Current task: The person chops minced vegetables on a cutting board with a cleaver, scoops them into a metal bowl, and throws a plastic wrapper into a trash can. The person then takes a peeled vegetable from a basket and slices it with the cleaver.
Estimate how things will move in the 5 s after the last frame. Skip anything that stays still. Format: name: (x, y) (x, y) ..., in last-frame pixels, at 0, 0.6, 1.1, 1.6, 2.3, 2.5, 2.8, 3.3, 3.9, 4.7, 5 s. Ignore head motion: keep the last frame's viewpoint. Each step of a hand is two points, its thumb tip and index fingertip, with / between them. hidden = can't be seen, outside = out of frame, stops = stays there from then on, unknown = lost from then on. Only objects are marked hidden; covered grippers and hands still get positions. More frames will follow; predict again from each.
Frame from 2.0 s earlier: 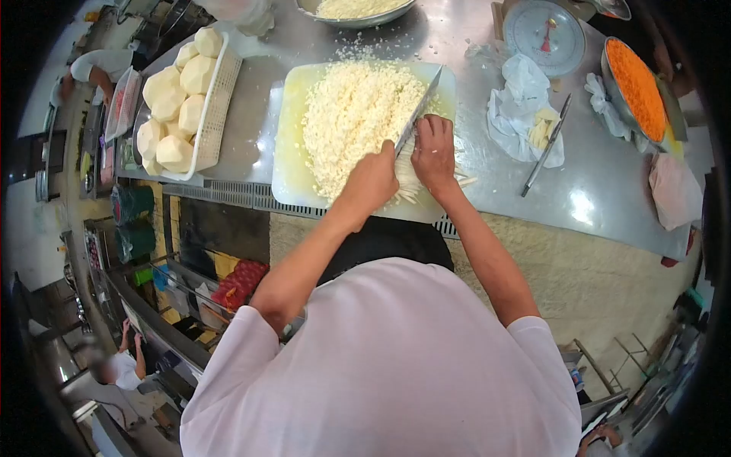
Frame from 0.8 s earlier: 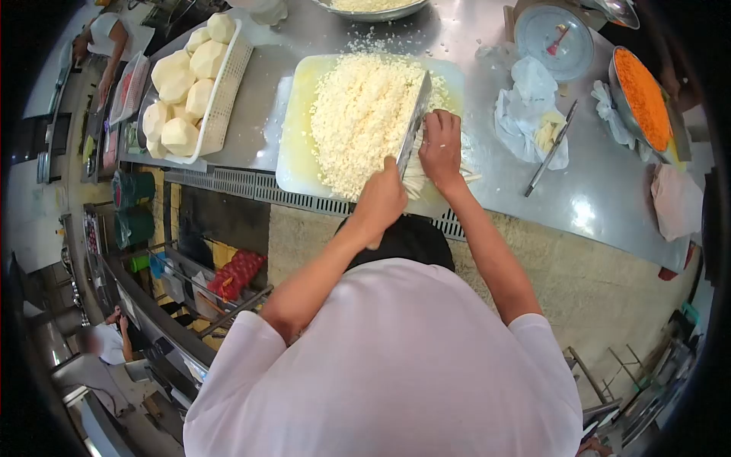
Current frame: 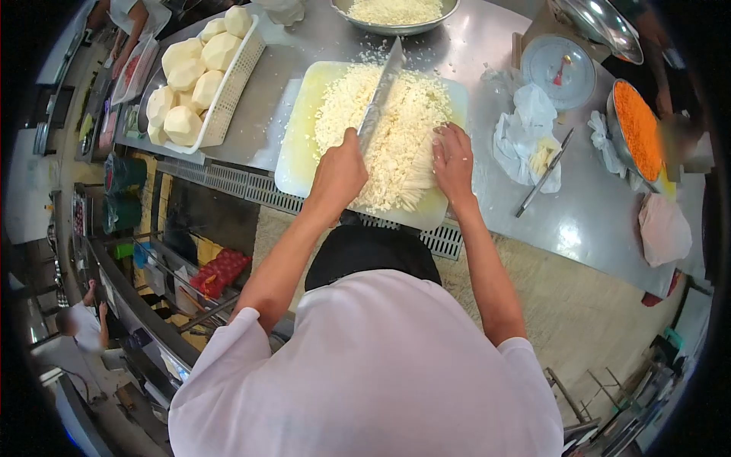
steel cleaver with wooden handle: (379, 96) (328, 89) (328, 72) (270, 122) (323, 107) (337, 89) (396, 132) (426, 144) (424, 151) (417, 146) (414, 143)
pile of minced white vegetable: (386, 137) (343, 134) (317, 138) (341, 136) (361, 139) (370, 137) stops
left hand: (354, 157)/(351, 147) (308, 146)/(305, 141) (297, 105)/(302, 99) (260, 153)/(265, 150) (314, 147)/(315, 154) (309, 146)/(312, 161) (370, 173)/(363, 183) (399, 177)/(388, 182) (398, 185)/(388, 193) (392, 189)/(381, 199) (385, 191)/(378, 203)
right hand: (438, 140)/(439, 128) (418, 85)/(422, 69) (338, 111)/(335, 99) (392, 184)/(416, 129) (404, 188)/(428, 139) (404, 189)/(430, 144) (429, 162)/(433, 157) (429, 161)/(430, 151) (431, 165)/(430, 152) (429, 162)/(430, 154) (429, 170)/(429, 162)

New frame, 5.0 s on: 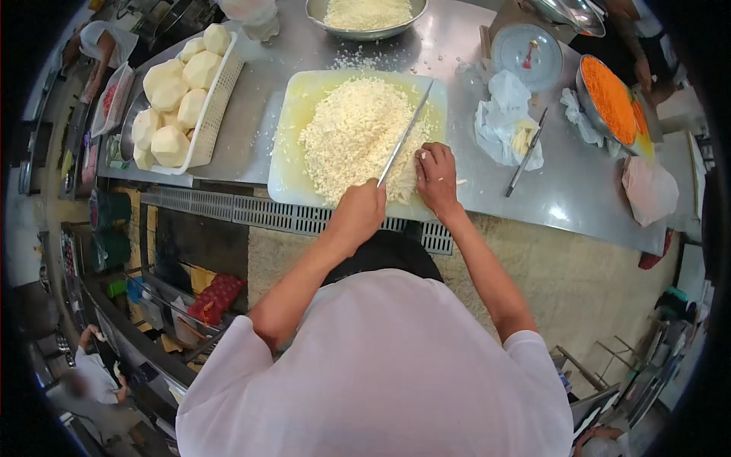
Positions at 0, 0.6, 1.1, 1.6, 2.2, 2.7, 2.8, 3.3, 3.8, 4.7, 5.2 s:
steel cleaver with wooden handle: (404, 136) (408, 148) (411, 140) (405, 139) (420, 149) (423, 146) (421, 152) (424, 149) (412, 140) (422, 150) (422, 150)
left hand: (384, 184)/(376, 198) (398, 195)/(392, 214) (403, 187)/(399, 203) (390, 190)/(383, 201) (397, 191)/(388, 199) (402, 193)/(394, 209) (399, 193)/(391, 206) (404, 195)/(397, 211) (389, 184)/(382, 194) (398, 191)/(390, 201) (405, 199)/(398, 214)
right hand: (420, 162)/(419, 154) (418, 172)/(413, 156) (420, 171)/(415, 157) (427, 158)/(428, 153) (426, 163)/(423, 152) (427, 165)/(425, 152) (429, 164)/(426, 151) (428, 164)/(427, 154) (416, 192)/(428, 164) (423, 176)/(423, 169) (425, 186)/(421, 166)

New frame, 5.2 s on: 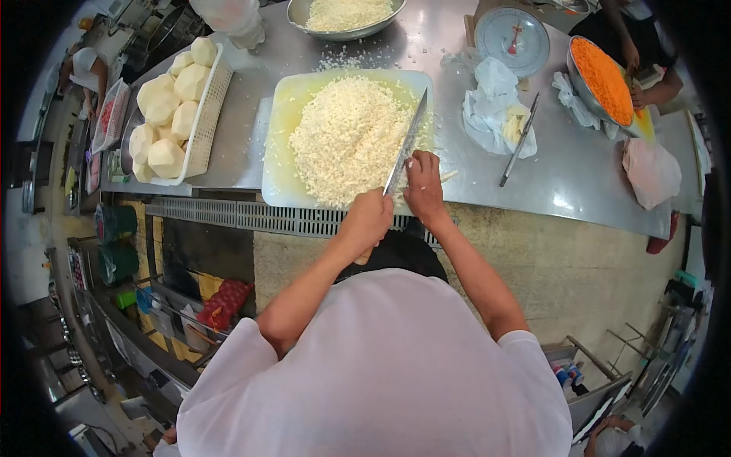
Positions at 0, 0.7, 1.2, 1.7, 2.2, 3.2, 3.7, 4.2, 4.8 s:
steel cleaver with wooden handle: (405, 144) (402, 140) (408, 148) (414, 144) (416, 144) (393, 136) (400, 143) (417, 150) (418, 150)
left hand: (392, 194)/(386, 210) (388, 189)/(382, 203) (385, 196)/(380, 206) (395, 191)/(386, 207) (400, 190)/(394, 206) (373, 190)/(366, 204) (379, 192)/(375, 203) (389, 197)/(383, 206) (396, 199)/(392, 211)

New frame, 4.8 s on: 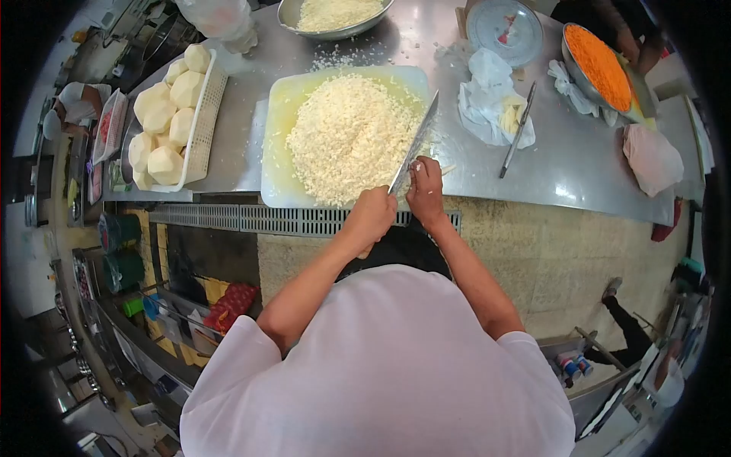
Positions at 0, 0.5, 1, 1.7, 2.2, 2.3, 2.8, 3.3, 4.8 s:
right hand: (418, 177)/(413, 164) (417, 178)/(417, 167) (417, 185)/(417, 176) (417, 183)/(418, 179) (422, 186)/(422, 181) (425, 189)/(425, 183) (417, 183)/(417, 179) (421, 182)/(421, 180) (423, 187)/(421, 185)

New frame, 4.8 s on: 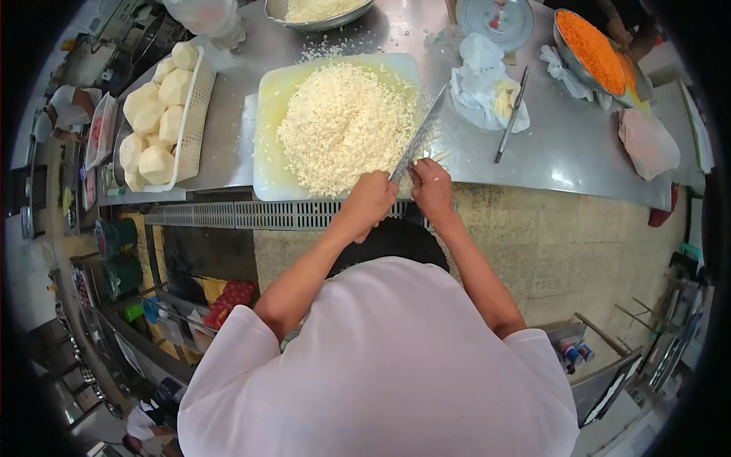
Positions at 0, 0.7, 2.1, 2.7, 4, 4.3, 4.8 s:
steel cleaver with wooden handle: (418, 136) (408, 136) (419, 142) (409, 137) (367, 122) (345, 164) (309, 118)
left hand: (392, 186)/(387, 199) (384, 183)/(376, 190) (393, 188)/(385, 199) (384, 188)/(378, 195) (350, 171)/(345, 177) (306, 195)/(298, 197) (277, 154)/(273, 158)
right hand: (418, 173)/(415, 171) (414, 179)/(413, 171) (419, 184)/(422, 178) (417, 177)/(418, 173) (463, 163)/(465, 158) (466, 162)/(468, 159) (439, 148)/(440, 143)

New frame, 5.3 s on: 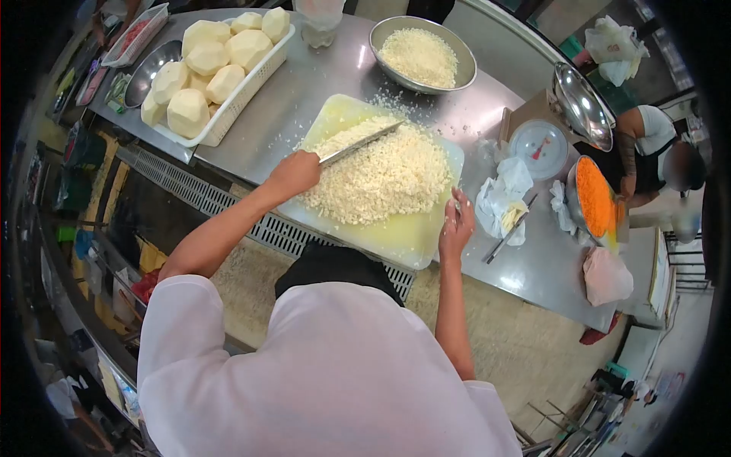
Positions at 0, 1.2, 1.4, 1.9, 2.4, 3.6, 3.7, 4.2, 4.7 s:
steel cleaver with wooden handle: (358, 145) (300, 186) (334, 156) (394, 144) (367, 151) (394, 174) (398, 178) (383, 203) (385, 158)
pile of minced white vegetable: (379, 173) (360, 179) (368, 172) (386, 179) (386, 179) (386, 179) (386, 179) (388, 168) (388, 178)
left hand: (320, 167)/(310, 168) (308, 225)/(307, 239) (342, 199)/(341, 214) (366, 196)/(357, 209) (340, 184)/(330, 194) (344, 194)/(337, 193) (348, 194)/(338, 193) (337, 206)/(325, 202) (335, 188)/(326, 186)
right hand: (451, 201)/(454, 192) (395, 133)/(386, 131) (381, 139)/(371, 134) (472, 183)/(467, 165) (428, 220)/(433, 205) (465, 225)/(469, 217) (475, 230)/(480, 223) (485, 236)/(489, 230) (482, 237)/(487, 231)

